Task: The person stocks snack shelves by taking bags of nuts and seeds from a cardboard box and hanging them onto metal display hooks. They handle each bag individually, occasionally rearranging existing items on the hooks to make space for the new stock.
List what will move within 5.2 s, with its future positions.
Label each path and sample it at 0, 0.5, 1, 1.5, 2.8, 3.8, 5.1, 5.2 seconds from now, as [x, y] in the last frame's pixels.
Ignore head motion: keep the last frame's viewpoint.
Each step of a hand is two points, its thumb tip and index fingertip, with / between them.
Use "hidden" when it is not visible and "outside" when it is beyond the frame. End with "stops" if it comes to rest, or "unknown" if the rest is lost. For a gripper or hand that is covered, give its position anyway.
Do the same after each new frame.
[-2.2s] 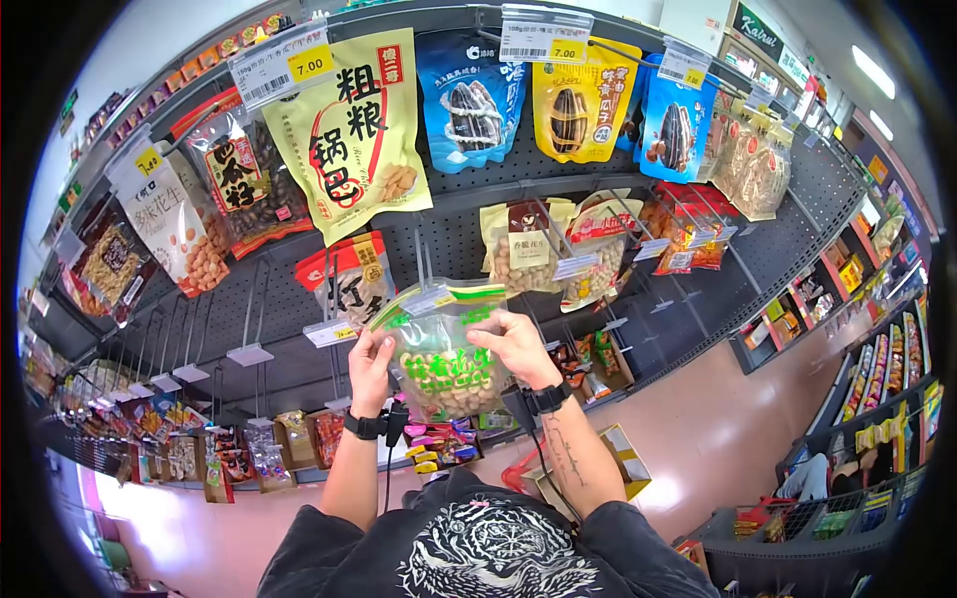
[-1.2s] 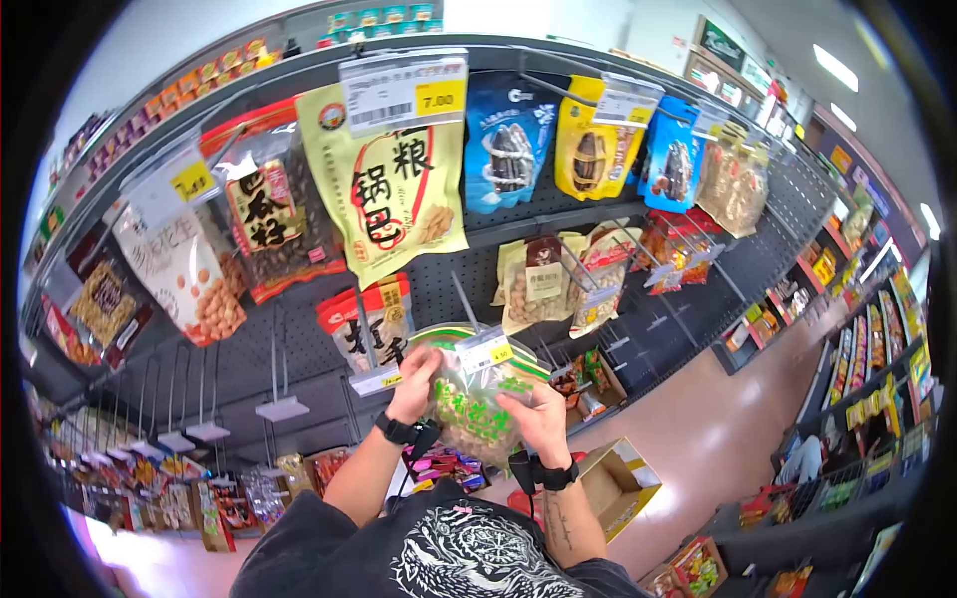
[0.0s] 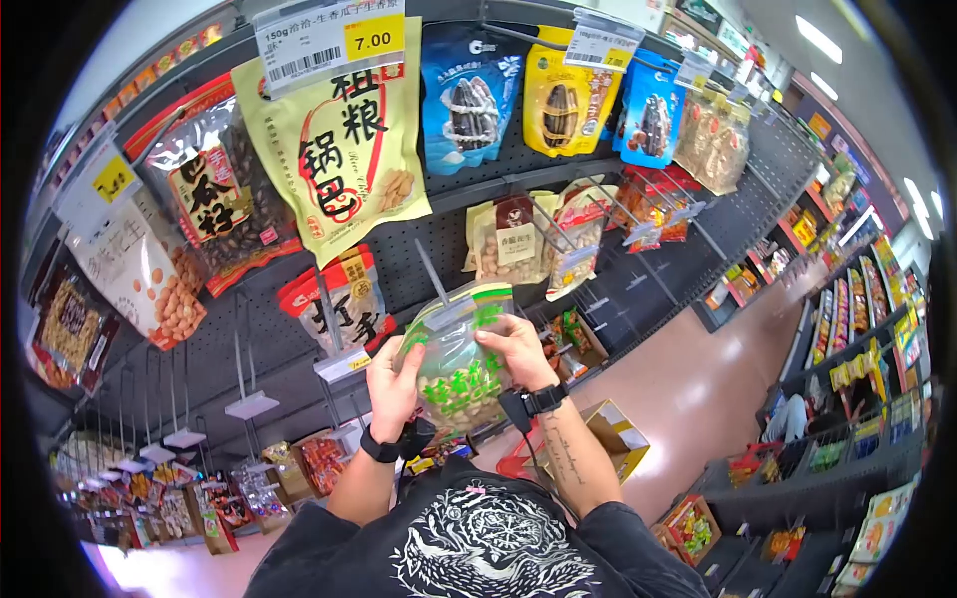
clear peanut bag with green print: [456, 356] [477, 372] [594, 461] [589, 447] [477, 368] [451, 321] [423, 281] [425, 282]
clear peanut bag with green print: [459, 366] [477, 379] [584, 470] [581, 452] hidden hidden [575, 462] [575, 462]
left hand: [422, 344]/[423, 338] [453, 359]/[455, 341] [582, 446]/[581, 434] [570, 458]/[567, 452] [433, 358]/[446, 351] [407, 327]/[421, 319] [443, 411]/[447, 402] [445, 413]/[449, 403]
right hand: [478, 337]/[476, 326] [522, 353]/[520, 340] [643, 454]/[642, 441] [616, 456]/[613, 456] [512, 333]/[531, 303] [423, 332]/[426, 295] [440, 270]/[436, 253] [441, 271]/[435, 254]

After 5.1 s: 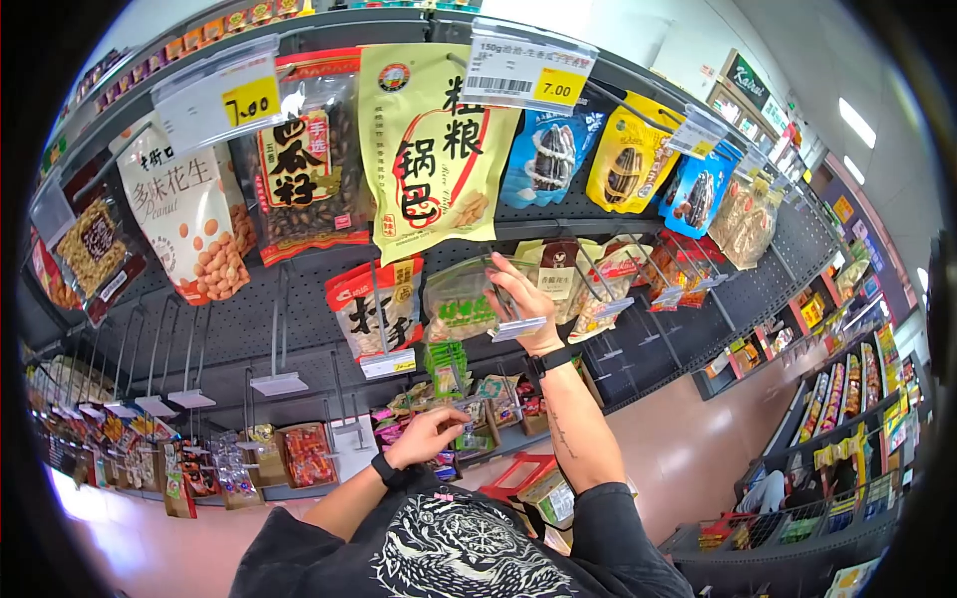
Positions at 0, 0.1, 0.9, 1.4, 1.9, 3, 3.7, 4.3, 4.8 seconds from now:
clear peanut bag with green print: [555, 501] [555, 501] [555, 501] [556, 503] [549, 504] [531, 412] [493, 372] [501, 354] [470, 319]
left hand: [460, 428]/[464, 420] [461, 430]/[466, 421] [498, 477]/[497, 472] [519, 520]/[518, 516] [531, 530]/[524, 527] [520, 436]/[521, 422] [470, 393]/[475, 380] [463, 385]/[471, 372] [452, 346]/[455, 337]
right hand: [492, 294]/[494, 278] [493, 295]/[493, 279] [572, 514]/[572, 512] [534, 520]/[534, 523] [540, 524]/[538, 526] [602, 408]/[600, 383] [480, 376]/[506, 345] [469, 367]/[481, 337] [461, 324]/[474, 289]

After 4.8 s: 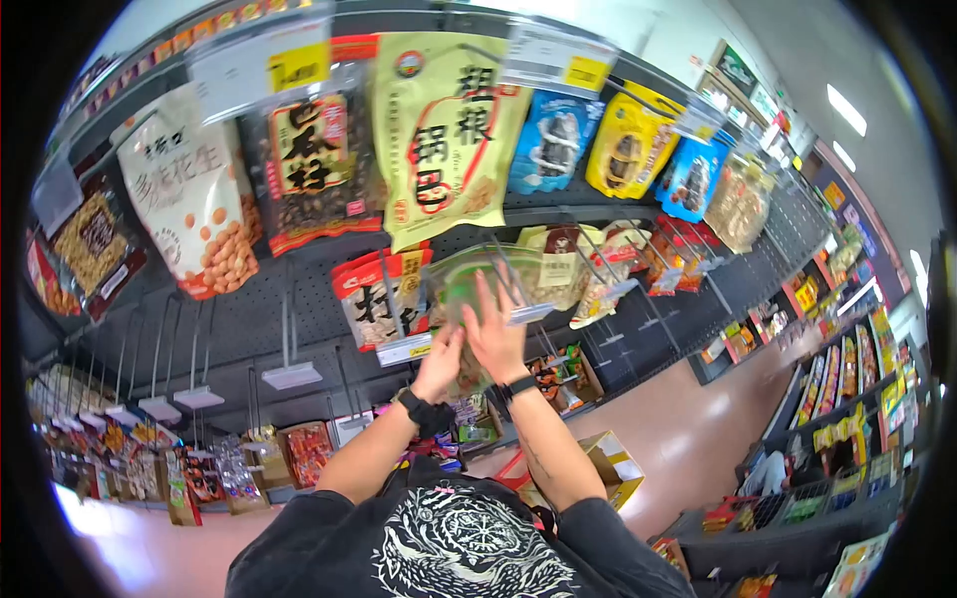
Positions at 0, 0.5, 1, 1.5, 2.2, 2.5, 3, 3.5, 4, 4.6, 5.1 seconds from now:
clear peanut bag with green print: [476, 306] [465, 288] stops
left hand: [460, 333]/[462, 325] [499, 582]/[489, 555] unknown
right hand: [470, 309]/[483, 274] [525, 421]/[525, 407] unknown

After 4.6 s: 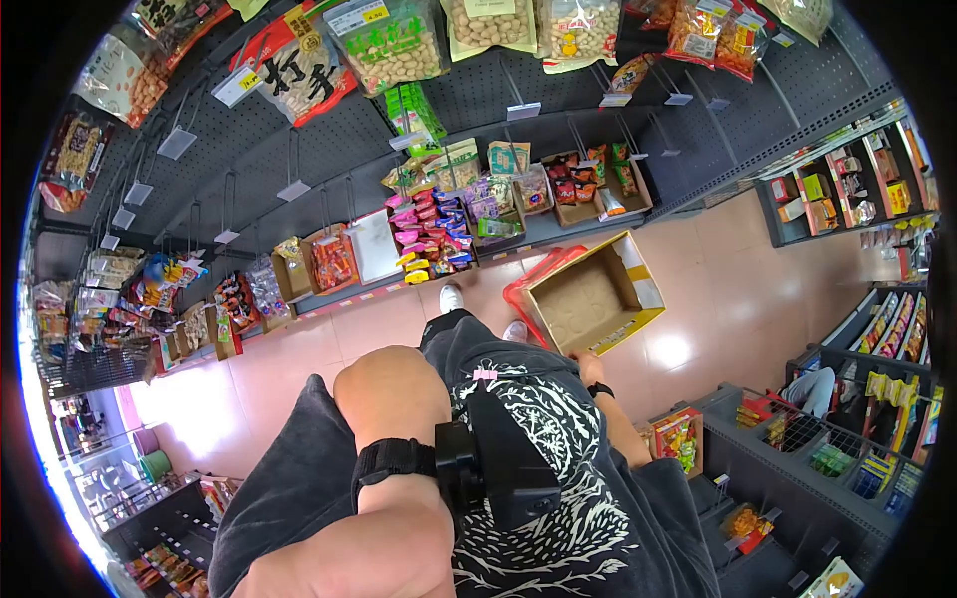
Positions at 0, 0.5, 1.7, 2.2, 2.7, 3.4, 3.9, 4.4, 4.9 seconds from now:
cream and brown peanut bag: [489, 18] [489, 18] [495, 7] [502, 21] [508, 95] [557, 287] [589, 304] [600, 280] [605, 284]
right hand: [571, 362]/[569, 357] [569, 366]/[568, 359] [576, 317]/[585, 312] [511, 181]/[518, 172] [519, 172]/[526, 161] [623, 303]/[625, 288] [640, 311]/[637, 303] [639, 268]/[635, 264] [574, 301]/[578, 298]

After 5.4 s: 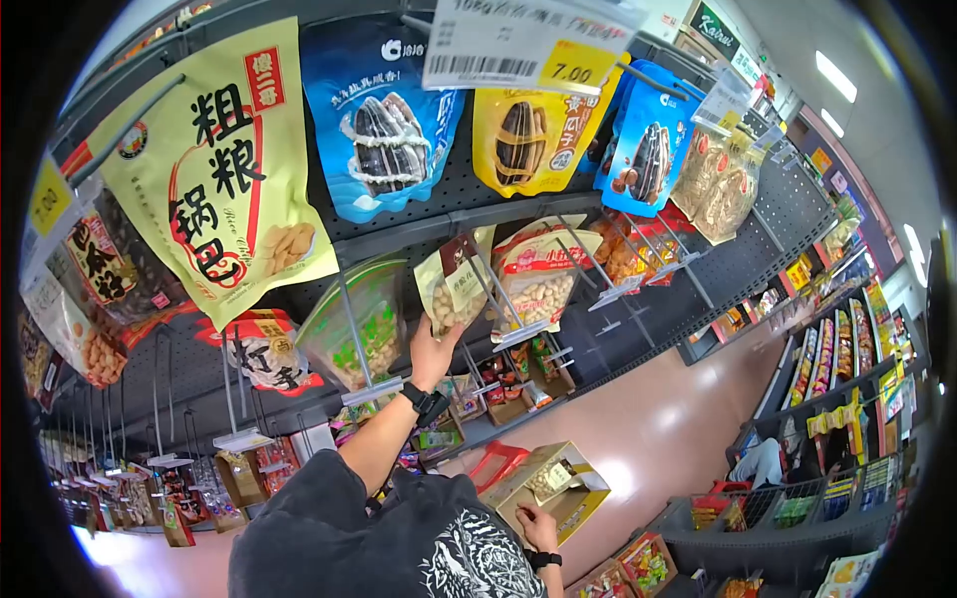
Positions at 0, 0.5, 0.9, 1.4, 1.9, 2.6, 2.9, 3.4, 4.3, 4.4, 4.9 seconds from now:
cream and brown peanut bag: [456, 283] [486, 367] [540, 416] [589, 550] [579, 506] [542, 499] [571, 498] [501, 414] [489, 353] [489, 354] [454, 290]
left hand: [460, 327]/[439, 309] [462, 421]/[449, 397] [504, 468]/[501, 439] [556, 563]/[560, 542] [515, 560]/[509, 542] [493, 555]/[486, 539] [499, 535]/[493, 507] [495, 444]/[487, 429] [467, 384]/[467, 344] [466, 386]/[465, 344] [445, 385]/[418, 343]
right hand: [517, 514]/[520, 508] [515, 510]/[517, 504] [530, 522]/[531, 512] [615, 553]/[621, 536] [589, 511]/[592, 505] [554, 510]/[554, 513] [582, 517]/[578, 516] [539, 461]/[547, 438] [460, 374]/[492, 337] [459, 375]/[490, 335] [429, 307]/[442, 263]

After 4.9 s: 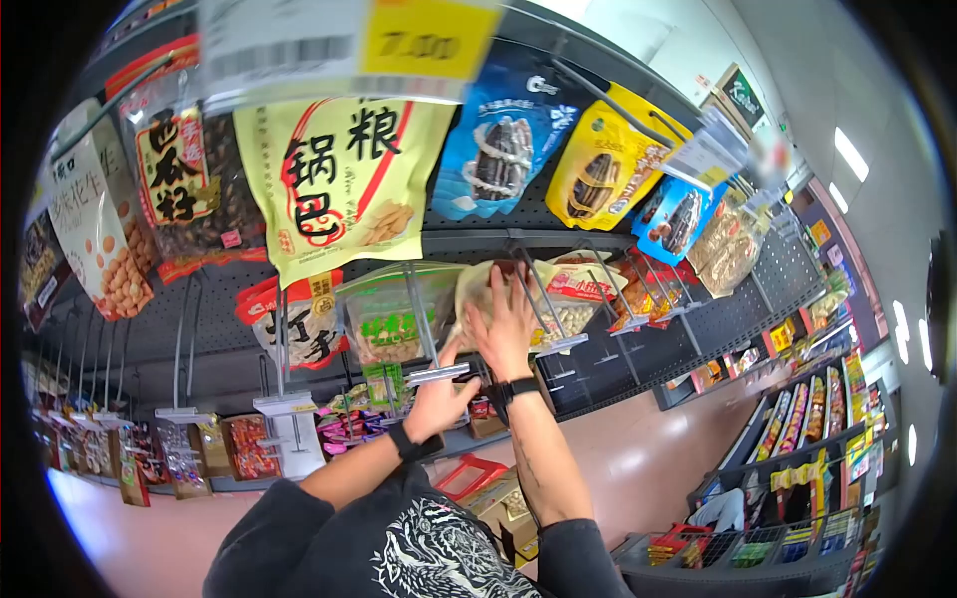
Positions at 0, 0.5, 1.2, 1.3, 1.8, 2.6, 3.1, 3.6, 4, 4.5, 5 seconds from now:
cream and brown peanut bag: [531, 494] [531, 494] [532, 496] [532, 496] [492, 523] [513, 416] [514, 372] [510, 363] [483, 291] [492, 297] [492, 297]
left hand: [477, 383]/[457, 340] [481, 486]/[478, 473] [536, 504]/[523, 479] [537, 499]/[526, 473] [504, 515]/[495, 510] [508, 439]/[507, 411] [499, 403]/[493, 365] [496, 397]/[489, 359] [474, 343]/[451, 302] [555, 337]/[540, 304] [549, 297]/[522, 283]
right hand: [475, 309]/[497, 271] [511, 497]/[511, 489] outside outside outside [542, 440]/[575, 417] [503, 378]/[544, 351] [498, 366]/[535, 333] [486, 310]/[512, 273] [538, 515]/[537, 512] [569, 556]/[567, 550]

